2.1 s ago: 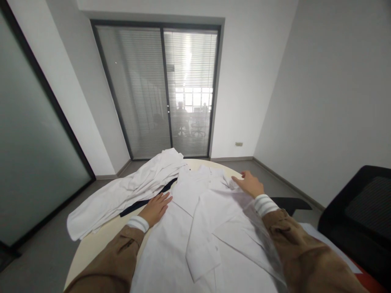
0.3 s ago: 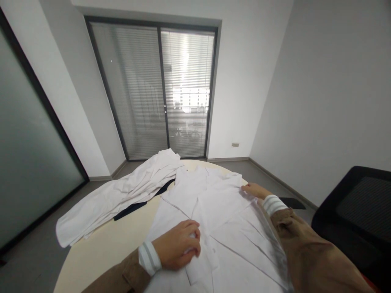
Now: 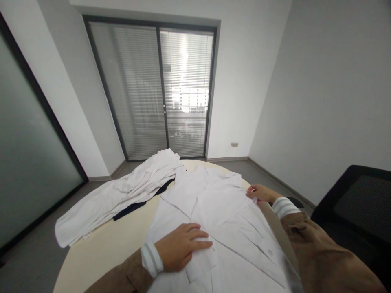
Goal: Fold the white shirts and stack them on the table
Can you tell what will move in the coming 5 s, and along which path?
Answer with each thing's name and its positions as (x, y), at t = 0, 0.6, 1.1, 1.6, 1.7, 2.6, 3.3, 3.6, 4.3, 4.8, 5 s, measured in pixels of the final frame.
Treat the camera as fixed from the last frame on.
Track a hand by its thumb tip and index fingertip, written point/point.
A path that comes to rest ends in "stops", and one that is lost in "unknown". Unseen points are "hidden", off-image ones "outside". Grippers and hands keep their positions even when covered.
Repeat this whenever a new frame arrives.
left hand: (189, 253)/(213, 245) (194, 250)/(209, 254) (177, 208)/(179, 221) (173, 213)/(178, 210) (173, 214)/(178, 208) (175, 214)/(178, 212) (175, 216)/(175, 220) (174, 228)/(182, 226) (178, 221)/(179, 213) (178, 222)/(179, 216) (177, 218)/(176, 212)
right hand: (247, 195)/(249, 195) (243, 189)/(243, 190) (240, 183)/(242, 188) (242, 190)/(241, 185) (243, 189)/(242, 186) (244, 186)/(246, 192) (242, 182)/(242, 183) (237, 176)/(238, 176) (238, 184)/(243, 188) (246, 189)/(246, 191) (248, 187)/(249, 191)

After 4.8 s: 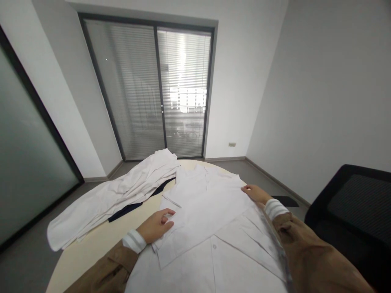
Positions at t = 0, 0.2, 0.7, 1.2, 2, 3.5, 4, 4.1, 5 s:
left hand: (174, 223)/(175, 216) (173, 219)/(172, 213) (169, 211)/(169, 207) (168, 212)/(170, 208) (169, 220)/(171, 213) (168, 223)/(170, 215) (163, 212)/(161, 204) (163, 211)/(159, 207) (168, 213)/(170, 203)
right hand: (242, 188)/(242, 191) (244, 187)/(245, 191) (245, 190)/(247, 194) (243, 188)/(245, 191) (227, 192)/(235, 187) (225, 196)/(227, 195) (193, 202)/(196, 190) (195, 202)/(197, 190) (187, 195)/(185, 186)

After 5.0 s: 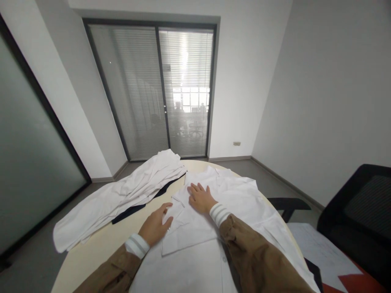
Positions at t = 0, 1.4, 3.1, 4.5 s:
white button-up shirt: (209, 230) (198, 220) (194, 219) (206, 229)
left hand: (171, 217)/(172, 207) (172, 194)/(172, 196) (174, 194)/(175, 192) (175, 193)/(175, 194)
right hand: (190, 198)/(188, 188) (189, 179)/(192, 176) (177, 185)/(180, 179) (184, 203)/(187, 191)

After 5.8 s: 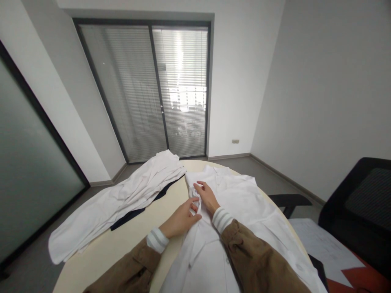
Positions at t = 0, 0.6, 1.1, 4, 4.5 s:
white button-up shirt: (211, 230) (217, 229) (218, 229) (221, 223) (223, 225)
left hand: (199, 217)/(199, 201) (211, 252)/(208, 236) (230, 288)/(228, 266) outside outside
right hand: (195, 184)/(196, 182) (202, 193)/(200, 185) (205, 189)/(205, 181) (211, 181)/(209, 173) (209, 183)/(213, 178)

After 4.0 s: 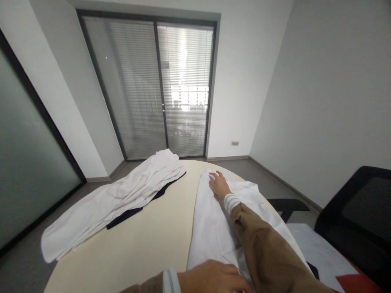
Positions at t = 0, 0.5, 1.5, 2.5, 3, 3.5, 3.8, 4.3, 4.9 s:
white button-up shirt: (221, 226) (223, 229) (225, 235) (224, 233) (213, 238) (214, 226) (220, 231) (222, 233) (212, 238)
left hand: outside outside (204, 240)/(213, 221) (210, 257)/(215, 226) (211, 276)/(217, 232) (209, 280)/(218, 233) (206, 265)/(212, 228) (209, 255)/(210, 225) (194, 232)/(195, 212)
right hand: (211, 183)/(210, 174) (209, 184)/(214, 180) (213, 191)/(210, 184) (208, 191)/(207, 182) (196, 177)/(195, 176) (199, 179)/(196, 176) (202, 190)/(197, 189) (201, 199)/(196, 188) (207, 210)/(202, 195)

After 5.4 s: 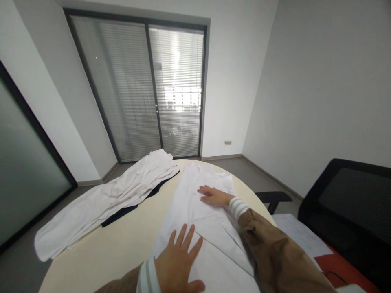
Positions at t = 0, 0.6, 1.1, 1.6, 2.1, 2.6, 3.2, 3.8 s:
white button-up shirt: (205, 225) (208, 225) (208, 225) (205, 226) (207, 229) (204, 229) (194, 223) (192, 226)
left hand: (204, 287)/(202, 237) (197, 239)/(199, 215) unknown
right hand: (202, 197)/(199, 190) (230, 186)/(232, 192) (225, 196)/(225, 185) (207, 187)/(206, 180) (209, 201)/(199, 195) (203, 204)/(199, 202) (201, 198)/(200, 197) (199, 195)/(198, 194)

